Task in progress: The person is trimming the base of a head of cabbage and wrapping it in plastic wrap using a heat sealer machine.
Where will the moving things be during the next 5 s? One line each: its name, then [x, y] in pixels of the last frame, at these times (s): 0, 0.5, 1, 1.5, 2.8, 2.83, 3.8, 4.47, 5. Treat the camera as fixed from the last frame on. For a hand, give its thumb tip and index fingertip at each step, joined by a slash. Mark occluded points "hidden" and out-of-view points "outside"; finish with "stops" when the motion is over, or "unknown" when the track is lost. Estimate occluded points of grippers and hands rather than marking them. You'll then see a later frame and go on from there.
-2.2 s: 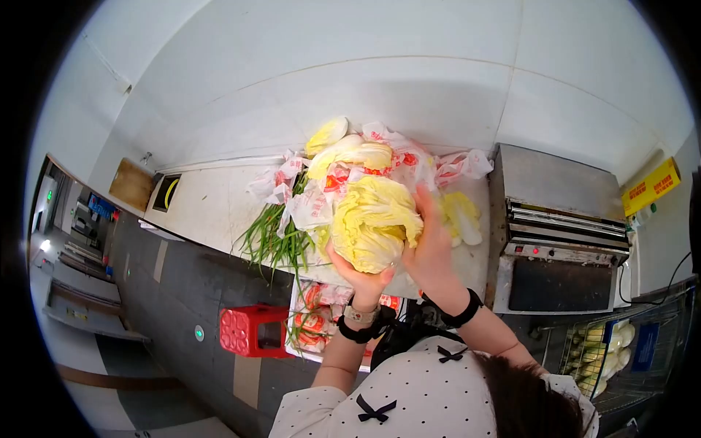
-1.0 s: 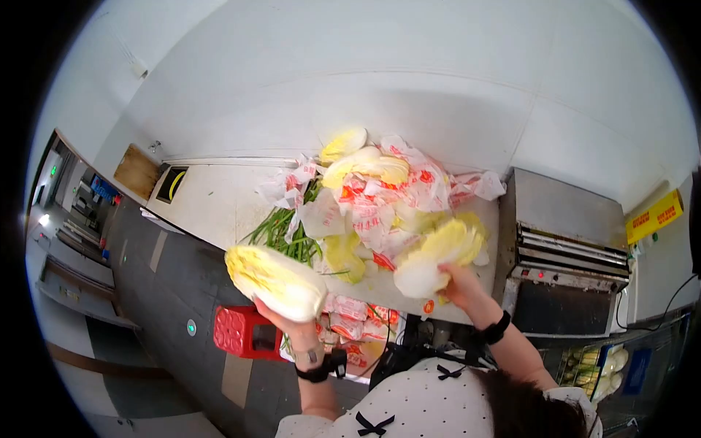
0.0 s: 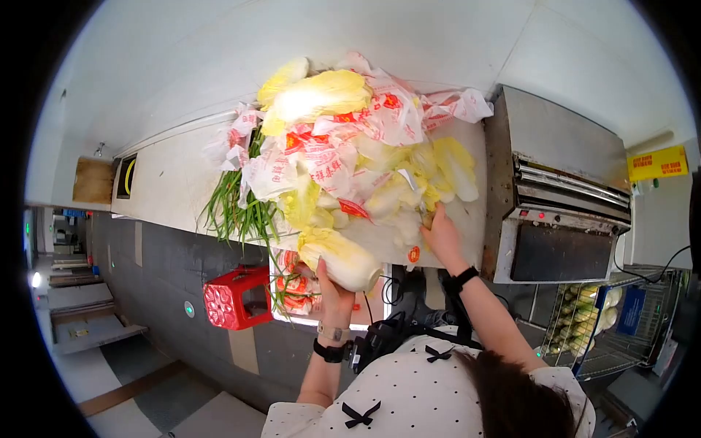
napa cabbage head: [338, 260] [356, 250] [372, 239] [376, 249] [392, 245] [392, 245] [390, 244] [393, 245] [384, 238]
curved knife with wooden handle: [417, 195] [422, 228] [475, 211] [444, 231] [422, 254] [422, 254] [417, 247] [421, 254] [424, 247]
cabbage stem slice: hidden hidden hidden hidden hidden hidden [408, 233] [420, 232] [430, 231]
left hand: [318, 259]/[332, 248] [333, 244]/[353, 238] [364, 237]/[370, 234] [380, 269]/[344, 251] [393, 262]/[382, 225] [393, 262]/[382, 225] [395, 262]/[383, 225] [391, 264]/[382, 225] [391, 257]/[372, 222]
right hand: [428, 226]/[438, 205] [416, 245]/[410, 240] [457, 223]/[461, 216] [443, 258]/[458, 239] [429, 278]/[434, 269] [429, 278]/[434, 270] [420, 268]/[429, 269] [421, 273]/[430, 276] [428, 271]/[424, 276]

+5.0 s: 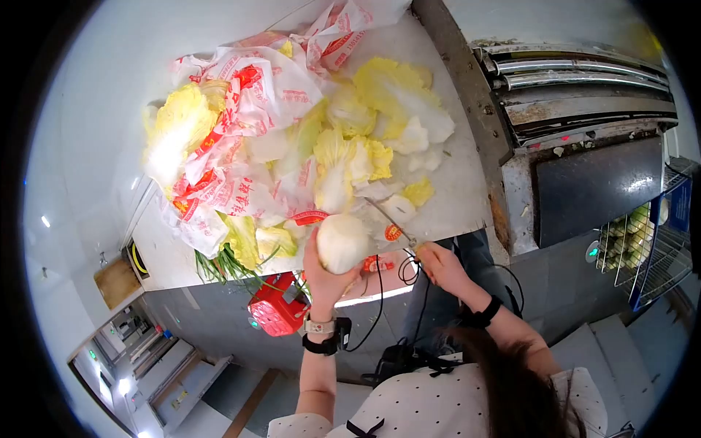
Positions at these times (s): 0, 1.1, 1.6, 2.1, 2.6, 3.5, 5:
napa cabbage head: [342, 242] [327, 299] [326, 308] [325, 311] [320, 327] [277, 298] [604, 9]
curved knife with wooden handle: [400, 229] [349, 310] [408, 249] [351, 314] [407, 228] [385, 127] [385, 127]
left hand: [361, 261]/[318, 229] [312, 330]/[315, 276] [300, 330]/[322, 278] [279, 333]/[308, 285] [272, 316]/[311, 287] [215, 320]/[266, 271] unknown
right hand: [420, 253]/[420, 256] [383, 330]/[405, 319] [429, 275]/[451, 270] [392, 338]/[393, 299] [429, 261]/[450, 251] [411, 251]/[419, 249] [650, 254]/[646, 241]

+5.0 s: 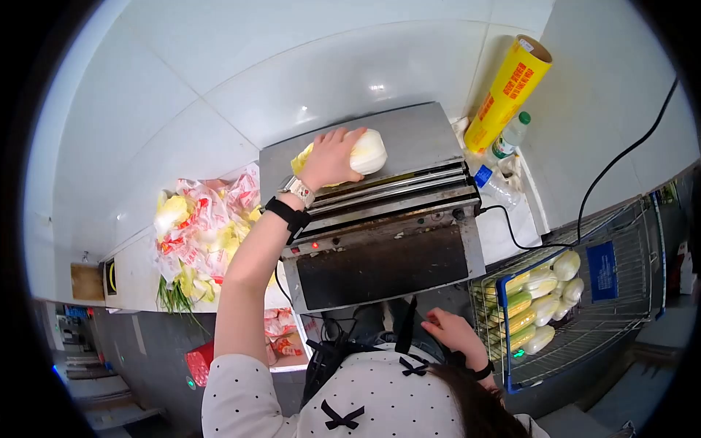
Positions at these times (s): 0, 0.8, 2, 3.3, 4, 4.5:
sheet of clear plastic wrap: hidden hidden [333, 198] [334, 201] [329, 210] [309, 229]
left hand: [359, 175]/[364, 129] [265, 227]/[266, 220] [280, 207]/[276, 206] [285, 210]/[285, 204] [272, 229]/[272, 224] [233, 267]/[232, 257]
right hand: [425, 324]/[431, 316] [399, 233]/[398, 228] [403, 190]/[400, 184] [394, 186]/[395, 181] [406, 201]/[411, 199] [429, 228]/[435, 225]

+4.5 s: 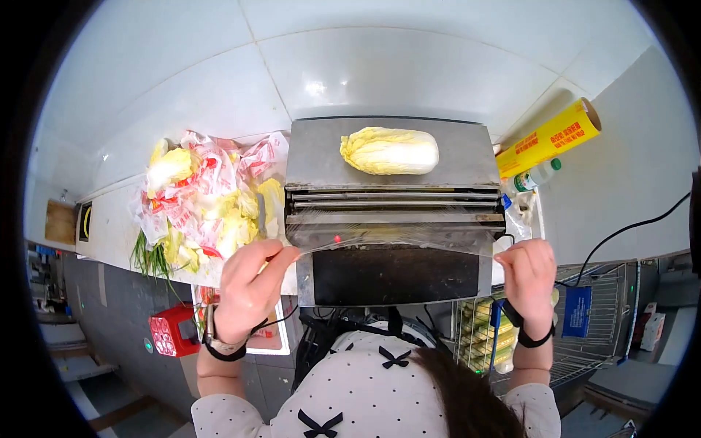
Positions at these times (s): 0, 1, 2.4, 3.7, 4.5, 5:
napa cabbage head: [390, 151] [390, 151] [390, 236] [381, 383] [318, 402] [337, 385]
sheet of clear plastic wrap: [396, 239] [389, 145] [390, 236] [381, 384] [314, 405] [321, 383]
left hand: [282, 264]/[288, 253] [353, 113]/[348, 109] [362, 216]/[359, 248] [362, 396]/[349, 366] [294, 414]/[286, 389] [301, 364]/[307, 358]
right hand: [500, 258]/[509, 258] [438, 102]/[431, 109] [433, 228]/[434, 214] [425, 385]/[425, 374] [303, 392]/[300, 378] [327, 377]/[315, 356]

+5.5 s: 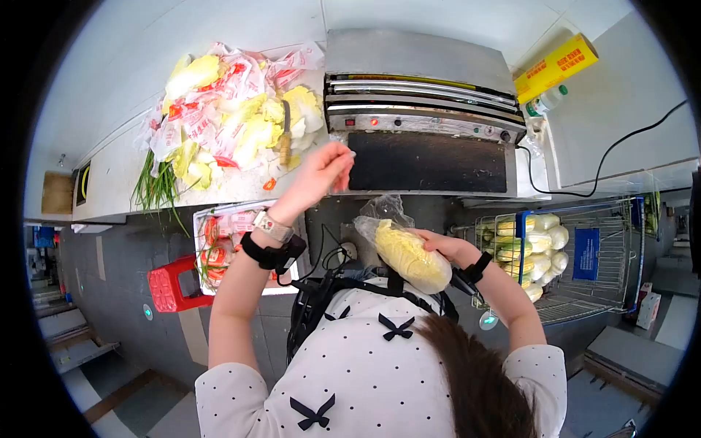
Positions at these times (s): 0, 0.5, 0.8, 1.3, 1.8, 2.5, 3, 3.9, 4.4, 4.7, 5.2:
napa cabbage head: [412, 256] [434, 251] [434, 250] [427, 288] [408, 320] [397, 313] [400, 315] [423, 230] [407, 208] [395, 177] [272, 108]
sheet of clear plastic wrap: [402, 244] [430, 245] [434, 244] [425, 288] [413, 308] [397, 311] [400, 315] [423, 230] [406, 210] [394, 182] [277, 117]
left hand: [351, 157]/[355, 162] [411, 201]/[397, 188] [423, 171]/[408, 179] [408, 240]/[369, 239] [438, 244]/[413, 236] [422, 281]/[444, 265] [388, 292]/[433, 302] [400, 193]/[433, 166] [384, 152]/[413, 155] [363, 141]/[370, 133] [188, 95]/[280, 37]
right hand: [421, 247]/[394, 236] [464, 217]/[405, 229] [473, 223]/[408, 227] [481, 295]/[393, 256] [441, 353]/[383, 288] [409, 304]/[399, 276] [411, 297]/[396, 276] [449, 182]/[402, 181] [433, 167]/[390, 174] [431, 137]/[382, 151] [432, 204]/[461, 187]

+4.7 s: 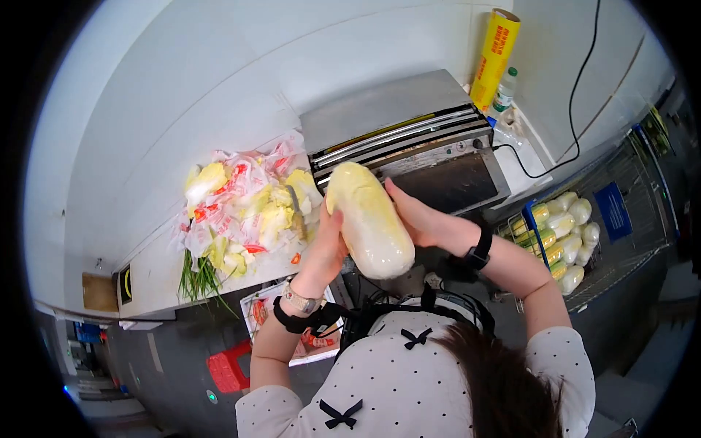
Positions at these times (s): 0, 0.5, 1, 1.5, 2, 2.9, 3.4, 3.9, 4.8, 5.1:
napa cabbage head: [369, 221] [255, 202] [255, 234] [259, 248] [238, 301] [239, 291] [241, 287] [238, 285] [267, 263] [283, 255]
sheet of clear plastic wrap: [370, 224] [259, 207] [254, 245] [255, 258] [240, 312] [245, 298] [250, 295] [244, 289] [271, 267] [283, 260]
left hand: [331, 203]/[342, 194] [204, 206]/[244, 158] [202, 241]/[233, 192] [216, 260]/[237, 219] [202, 318]/[211, 277] [196, 310]/[215, 251] [197, 304]/[215, 249] [199, 301]/[210, 255] [226, 271]/[240, 241] [241, 263]/[261, 232]
right hand: [384, 180]/[355, 204] [337, 229]/[327, 214] [300, 275]/[298, 269] [307, 281]/[297, 278] [306, 338]/[299, 339] [310, 329]/[306, 316] [322, 329]/[319, 316] [301, 310]/[308, 291] [319, 272]/[329, 269] [312, 255]/[323, 252]

